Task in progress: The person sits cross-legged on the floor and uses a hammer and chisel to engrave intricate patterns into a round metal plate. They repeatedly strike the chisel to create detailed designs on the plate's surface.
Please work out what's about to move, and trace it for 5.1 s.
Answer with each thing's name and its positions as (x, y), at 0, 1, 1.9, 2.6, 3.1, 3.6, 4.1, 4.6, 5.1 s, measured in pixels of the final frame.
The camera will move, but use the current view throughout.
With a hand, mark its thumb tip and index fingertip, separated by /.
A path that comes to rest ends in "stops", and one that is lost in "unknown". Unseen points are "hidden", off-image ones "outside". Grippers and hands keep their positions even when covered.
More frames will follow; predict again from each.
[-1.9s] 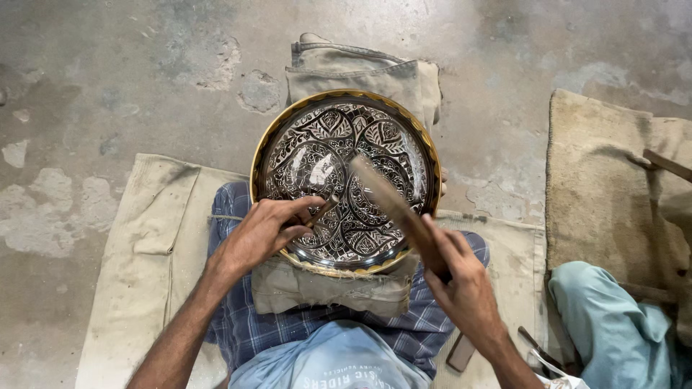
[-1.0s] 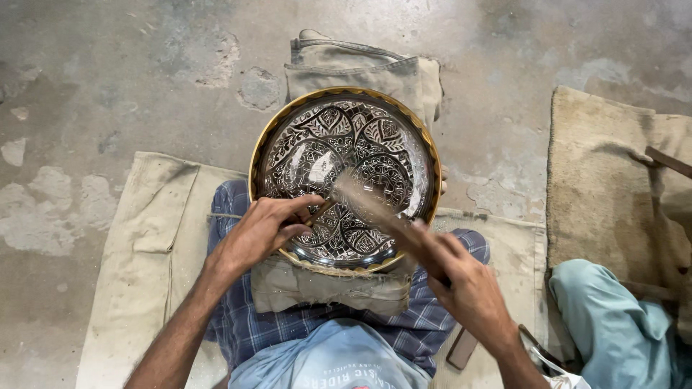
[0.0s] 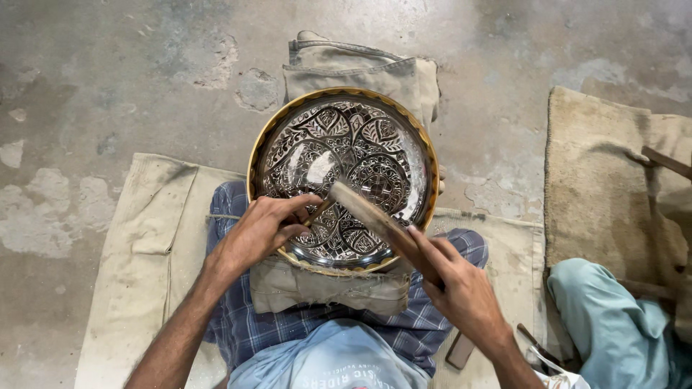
wooden mallet stick: (389, 229) (387, 229) (395, 216) (393, 207) (392, 219) (396, 233) (475, 265) (440, 260) (435, 200)
small metal chisel: (318, 212) (318, 212) (318, 212) (301, 202) (308, 205) (315, 206) (319, 205) stops
left hand: (307, 230)/(322, 198) (307, 232)/(323, 201) (307, 234)/(323, 202) (302, 222)/(300, 188) (305, 226)/(311, 192) (307, 222)/(320, 194) (319, 229)/(322, 195) (322, 231)/(322, 194) (324, 233)/(324, 193)
right hand: (427, 286)/(413, 228) (425, 281)/(411, 226) (421, 271)/(423, 218) (428, 244)/(405, 188) (424, 261)/(400, 201) (427, 283)/(426, 230) (426, 295)/(433, 277) (410, 290)/(422, 284) (413, 235)/(427, 218)

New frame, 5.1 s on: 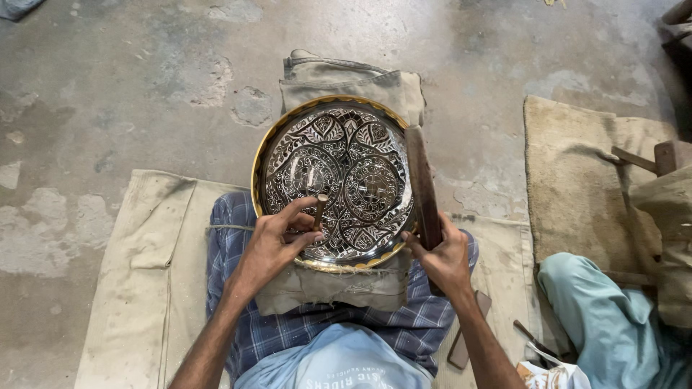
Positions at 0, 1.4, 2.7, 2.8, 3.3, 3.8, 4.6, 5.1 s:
wooden mallet stick: (425, 203) (390, 260) (442, 258) (438, 260) (437, 275) (441, 273) (426, 281) (429, 278)
small metal chisel: (319, 212) (313, 199) (374, 243) (375, 242) (375, 251) (376, 242) (375, 252) (376, 248)
left hand: (321, 237)/(320, 199) (316, 225)/(315, 185) (356, 253)/(386, 234) (357, 254)/(387, 236) (358, 256)/(388, 242) (358, 252)/(385, 232) (359, 256)/(386, 244) (357, 255)/(386, 245)
right hand: (405, 237)/(418, 221) (392, 298)/(392, 276) (433, 292)/(450, 275) (434, 292)/(450, 272) (451, 305)/(457, 279) (450, 315)/(459, 280) (446, 314)/(455, 281) (446, 324)/(452, 287)

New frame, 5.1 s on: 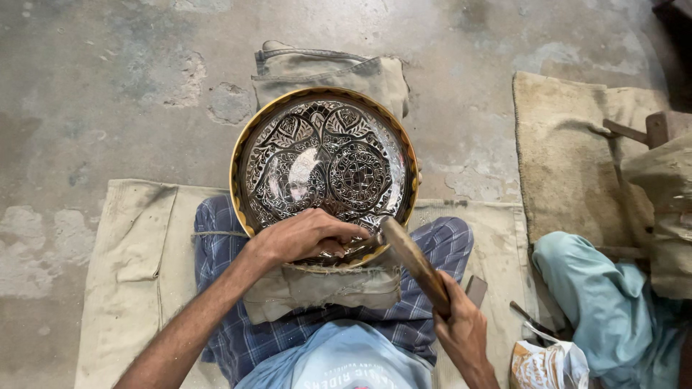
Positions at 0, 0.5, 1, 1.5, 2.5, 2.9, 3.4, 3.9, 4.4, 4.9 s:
wooden mallet stick: (418, 266) (417, 270) (426, 269) (427, 270) (440, 273) (424, 266) (448, 275) (429, 272) (424, 259) (409, 264)
right hand: (437, 311)/(441, 274) (440, 307)/(447, 275) (430, 304)/(441, 274) (434, 306)/(444, 274) (428, 299)/(438, 273) (438, 306)/(444, 270) (434, 307)/(442, 270) (430, 303)/(434, 273) (431, 299)/(442, 257) (428, 294)/(438, 257)

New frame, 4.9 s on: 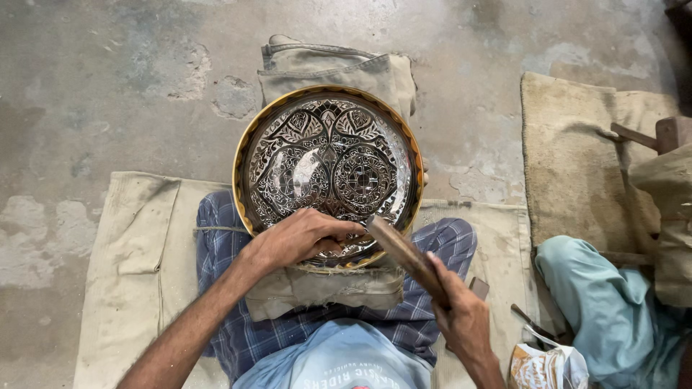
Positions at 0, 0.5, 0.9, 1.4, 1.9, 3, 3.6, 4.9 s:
wooden mallet stick: (413, 261) (417, 259) (413, 258) (413, 255) (438, 253) (414, 254) stops
small metal chisel: (355, 238) (353, 235) (351, 236) (350, 236) (352, 235) (346, 233) (344, 233) (340, 230)
left hand: (338, 249)/(366, 230) (338, 251)/(364, 229) (341, 248)/(364, 227) (339, 250)/(361, 223) (338, 251)/(360, 226) (333, 249)/(355, 222) (334, 247)/(355, 221) (330, 246)/(347, 215)
right hand: (431, 292)/(443, 256) (436, 293)/(442, 253) (437, 291)/(445, 250) (435, 290)/(443, 250) (434, 292)/(444, 247) (434, 283)/(437, 245) (441, 285)/(445, 240) (442, 291)/(434, 243)

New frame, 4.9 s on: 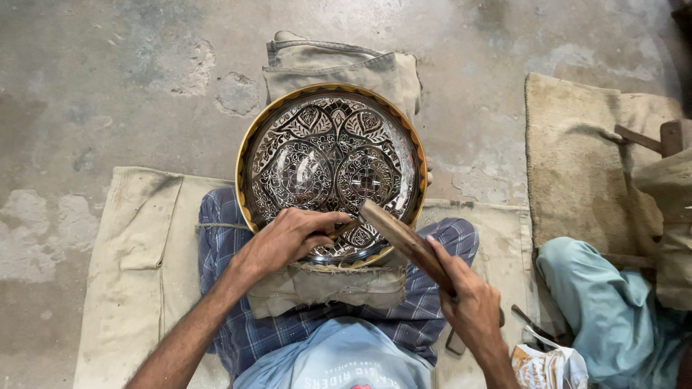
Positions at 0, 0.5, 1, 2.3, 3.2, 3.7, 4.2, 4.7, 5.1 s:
wooden mallet stick: (417, 250) (429, 254) (426, 255) (393, 179) (395, 182) (399, 187) (414, 186) (423, 192) (428, 200)
small metal chisel: (344, 229) (353, 231) (336, 217) (300, 225) (294, 232) (301, 229) (316, 222) (324, 223) (343, 228)
left hand: (333, 245)/(351, 214) (340, 251)/(362, 222) (334, 240)/(344, 211) (316, 243)/(293, 214) (314, 242)/(290, 221) (321, 242)/(298, 219) (327, 244)/(308, 213) (333, 243)/(321, 212) (339, 248)/(349, 214)
right hand: (444, 291)/(438, 244) (432, 294)/(445, 257) (433, 295)/(442, 260) (409, 189)/(373, 156) (395, 184)/(354, 162) (407, 190)/(365, 168) (421, 192)/(387, 170) (434, 201)/(400, 165) (445, 253)/(437, 201)

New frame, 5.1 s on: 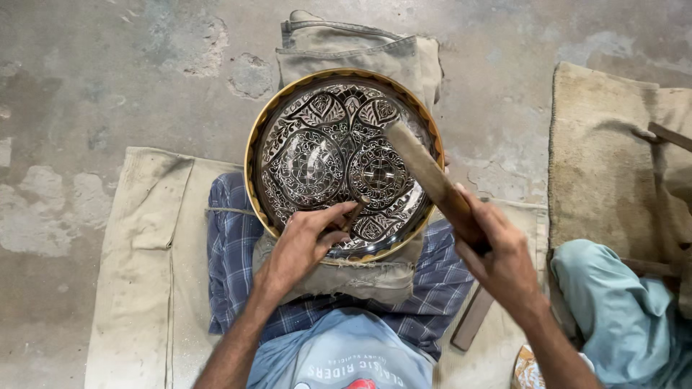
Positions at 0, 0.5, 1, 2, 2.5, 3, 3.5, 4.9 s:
wooden mallet stick: (441, 192) (446, 245) (422, 261) (458, 244) (434, 201) (431, 204) (441, 267) (491, 251)
small metal chisel: (353, 216) (366, 227) (368, 236) (366, 227) (349, 208) (364, 218) (372, 242) (350, 185)
left hand: (348, 236)/(359, 202) (351, 245)/(372, 215) (349, 249)/(382, 230) (348, 245)/(373, 221) (343, 230)/(349, 198) (347, 239)/(367, 212) (353, 246)/(385, 232) (350, 211)/(350, 176)
right hand: (456, 247)/(451, 194) (448, 280)/(452, 236) (439, 295)/(454, 260) (448, 284)/(460, 242) (461, 242)/(444, 193) (451, 252)/(456, 201) (440, 303)/(447, 270) (444, 271)/(453, 268)

